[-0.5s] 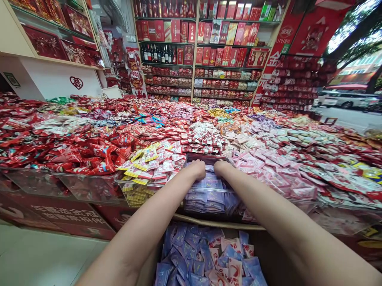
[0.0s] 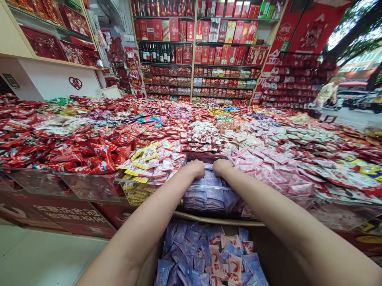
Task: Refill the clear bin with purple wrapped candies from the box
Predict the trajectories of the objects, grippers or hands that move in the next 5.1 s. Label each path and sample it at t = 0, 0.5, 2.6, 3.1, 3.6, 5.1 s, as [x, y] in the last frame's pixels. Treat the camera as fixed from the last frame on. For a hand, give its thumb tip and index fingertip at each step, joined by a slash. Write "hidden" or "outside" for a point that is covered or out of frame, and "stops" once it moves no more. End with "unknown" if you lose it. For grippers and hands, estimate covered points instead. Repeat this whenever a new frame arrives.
left hand: [207, 172]/[204, 169] [208, 173]/[205, 169] [210, 188]/[204, 181] [213, 178]/[205, 177] [208, 172]/[204, 164] [213, 181]/[208, 167]
right hand: [218, 171]/[216, 168] [217, 154]/[215, 155] [162, 142]/[167, 144] [202, 155]/[204, 158] [211, 168]/[210, 167] [220, 168]/[217, 165]

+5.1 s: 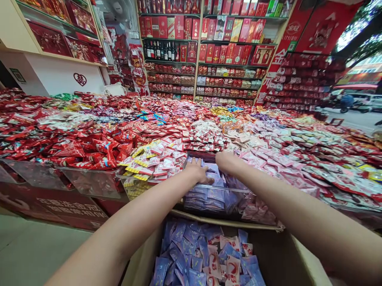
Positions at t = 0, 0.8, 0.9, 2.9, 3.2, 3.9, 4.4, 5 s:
purple wrapped candy: hidden hidden hidden hidden hidden [200, 163] [198, 149] [202, 152]
left hand: [214, 181]/[209, 166] [201, 146]/[205, 139] [200, 146]/[204, 139] [202, 174]/[210, 174] [201, 171]/[208, 171] [193, 162]/[194, 161] [196, 160]/[192, 146] [196, 144]/[195, 137]
right hand: [222, 167]/[219, 165] [208, 159]/[206, 160] [203, 160]/[201, 160] unknown

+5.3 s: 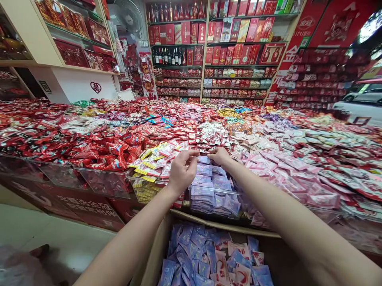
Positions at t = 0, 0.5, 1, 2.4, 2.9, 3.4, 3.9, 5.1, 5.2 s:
left hand: [196, 159]/[199, 154] [198, 161]/[205, 157] [208, 151]/[210, 153] [207, 173]/[217, 173] [203, 167]/[211, 169] [226, 164]/[221, 145] [210, 153]/[207, 143] [203, 165]/[211, 164] [201, 163]/[209, 162]
right hand: [207, 156]/[209, 155] [206, 169]/[209, 169] [212, 155]/[215, 157] [232, 178]/[226, 176] [230, 204]/[229, 199] [219, 161]/[215, 158] [216, 163]/[219, 164] [227, 187]/[225, 187] [233, 177]/[231, 177]

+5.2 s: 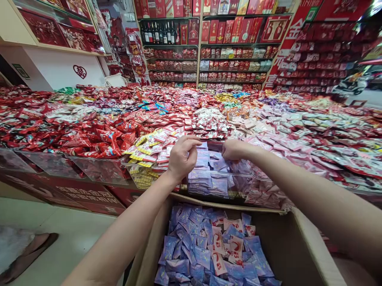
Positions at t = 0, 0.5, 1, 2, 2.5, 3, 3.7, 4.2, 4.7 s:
right hand: [228, 160]/[226, 161] [205, 145]/[203, 143] unknown

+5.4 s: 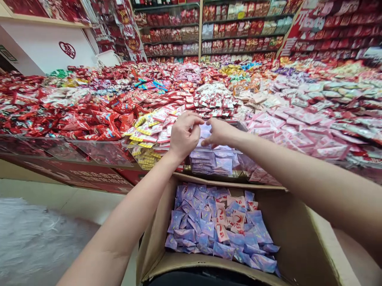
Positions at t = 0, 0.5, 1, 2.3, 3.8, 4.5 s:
left hand: [196, 125]/[205, 125] [206, 142]/[208, 139] [203, 144]/[204, 142] [202, 142]/[209, 137] [204, 139]/[202, 143] [205, 136]/[202, 143]
right hand: [201, 146]/[204, 126] [214, 139]/[211, 135] unknown

